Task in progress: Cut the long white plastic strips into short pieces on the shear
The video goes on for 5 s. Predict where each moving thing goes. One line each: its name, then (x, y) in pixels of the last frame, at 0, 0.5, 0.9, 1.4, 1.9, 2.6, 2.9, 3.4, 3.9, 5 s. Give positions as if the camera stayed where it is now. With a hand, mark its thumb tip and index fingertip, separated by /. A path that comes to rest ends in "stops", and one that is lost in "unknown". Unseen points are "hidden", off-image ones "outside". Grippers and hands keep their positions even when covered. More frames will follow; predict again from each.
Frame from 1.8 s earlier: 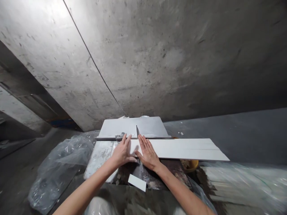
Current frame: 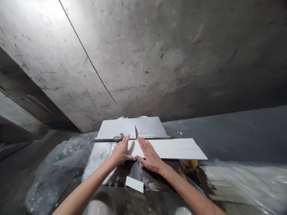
first bunch of white plastic strips: (165, 149) (157, 130) (172, 148) (156, 149) (155, 143) (161, 147) (155, 149) (148, 149) (144, 130) (139, 149)
sliding metal saw table with fence: (134, 151) (131, 133) (135, 151) (135, 151) (134, 145) (135, 150) (134, 151) (134, 151) (131, 132) (134, 152)
left hand: (135, 159)/(130, 136) (134, 138)/(129, 123) (134, 161)/(130, 141) (125, 184)/(123, 161) (134, 153)/(130, 131) (134, 161)/(131, 140) (135, 214)/(131, 181) (136, 159)/(130, 136) (134, 137)/(128, 122) (130, 168)/(124, 142)
right hand: (138, 156)/(139, 139) (143, 135)/(143, 126) (149, 156)/(149, 141) (131, 154)/(133, 139) (145, 150)/(146, 136) (148, 156)/(148, 140) (140, 157)/(141, 143) (136, 155)/(140, 138) (142, 134)/(143, 126) (132, 153)/(136, 137)

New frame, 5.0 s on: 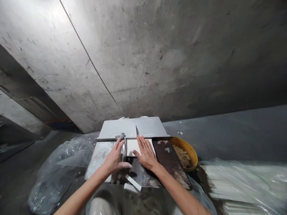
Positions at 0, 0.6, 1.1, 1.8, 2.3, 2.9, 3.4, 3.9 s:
first bunch of white plastic strips: (140, 148) (140, 131) (143, 145) (133, 148) (133, 143) (132, 134) (133, 148) (133, 148)
sliding metal saw table with fence: (135, 150) (132, 133) (136, 148) (135, 150) (135, 145) (133, 135) (135, 149) (134, 149)
left hand: (132, 166)/(125, 141) (135, 139)/(129, 123) (136, 156)/(132, 139) (125, 170)/(119, 149) (135, 152)/(131, 132) (135, 141)/(131, 129) (136, 157)/(131, 141) (137, 159)/(131, 140)
right hand: (133, 152)/(137, 136) (140, 136)/(141, 127) (143, 152)/(144, 140) (128, 153)/(131, 140) (136, 154)/(145, 139) (136, 142)/(143, 130) (136, 150)/(137, 143) (136, 164)/(138, 154)

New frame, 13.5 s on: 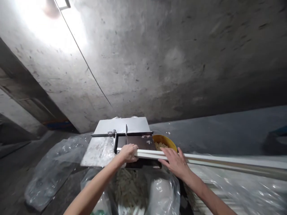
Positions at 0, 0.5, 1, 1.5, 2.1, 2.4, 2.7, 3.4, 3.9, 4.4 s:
second bunch of white plastic strips: (193, 159) (189, 156) (184, 154) (183, 153) (185, 153) (187, 152) (190, 155) (187, 149) (174, 151) (167, 151)
left hand: (137, 158)/(138, 151) (142, 160)/(133, 150) (146, 162)/(140, 142) (147, 164)/(144, 141) (147, 164)/(143, 143) (147, 170)/(142, 144) (146, 172)/(142, 145) (146, 171)/(142, 146) (150, 165)/(142, 146) (144, 159)/(139, 140)
right hand: (159, 157)/(159, 147) (157, 158)/(156, 148) (153, 139)/(156, 143) (158, 142)/(160, 146) (153, 141)/(158, 148) (149, 152)/(148, 143) (150, 157)/(147, 148) (150, 153)/(147, 144) (157, 159)/(156, 155) (182, 150)/(180, 148)

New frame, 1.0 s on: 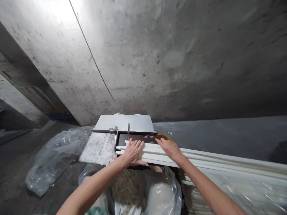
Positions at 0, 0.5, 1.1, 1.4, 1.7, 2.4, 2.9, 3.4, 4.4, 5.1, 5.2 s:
second bunch of white plastic strips: (193, 161) (191, 159) (193, 160) (196, 159) (200, 163) (196, 156) (182, 157) (172, 155) (161, 146) (164, 147) (166, 148)
left hand: (148, 164)/(143, 142) (150, 167)/(147, 142) (150, 168)/(146, 144) (149, 173)/(145, 145) (148, 176)/(145, 145) (148, 175)/(145, 146) (153, 169)/(145, 147) (147, 161)/(142, 140) (140, 154)/(132, 136) stops
right hand: (157, 140)/(160, 145) (163, 144)/(164, 149) (157, 143)/(162, 150) (152, 154)/(151, 144) (153, 159)/(150, 149) (153, 155)/(151, 145) (162, 163)/(160, 158) (190, 155)/(186, 153) unknown

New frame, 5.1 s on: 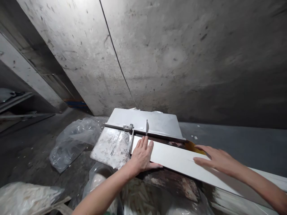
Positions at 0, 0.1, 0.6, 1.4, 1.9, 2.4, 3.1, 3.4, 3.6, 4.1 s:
second bunch of white plastic strips: (202, 167) (207, 169) (262, 183) (246, 178) (236, 167) (233, 167) (231, 165) (228, 152) (227, 141) (232, 154)
sliding metal saw table with fence: (143, 140) (143, 140) (143, 140) (143, 140) (143, 140) (143, 140) (142, 141) (142, 132) (143, 127) (142, 134)
left hand: (164, 169)/(152, 141) (164, 169)/(152, 141) (162, 166)/(149, 140) (170, 170)/(154, 142) (179, 161)/(164, 139) (177, 162)/(164, 142) (175, 161)/(163, 140) (172, 148)/(162, 131) (171, 139)/(162, 125) (172, 149)/(163, 133)
right hand: (195, 160)/(194, 151) (199, 170)/(194, 150) (212, 184)/(202, 152) (184, 160)/(182, 141) (170, 157)/(166, 140) (168, 157)/(166, 140) (167, 156)/(165, 139) (166, 145)/(164, 131) (165, 137)/(164, 124) (166, 146)/(165, 132)

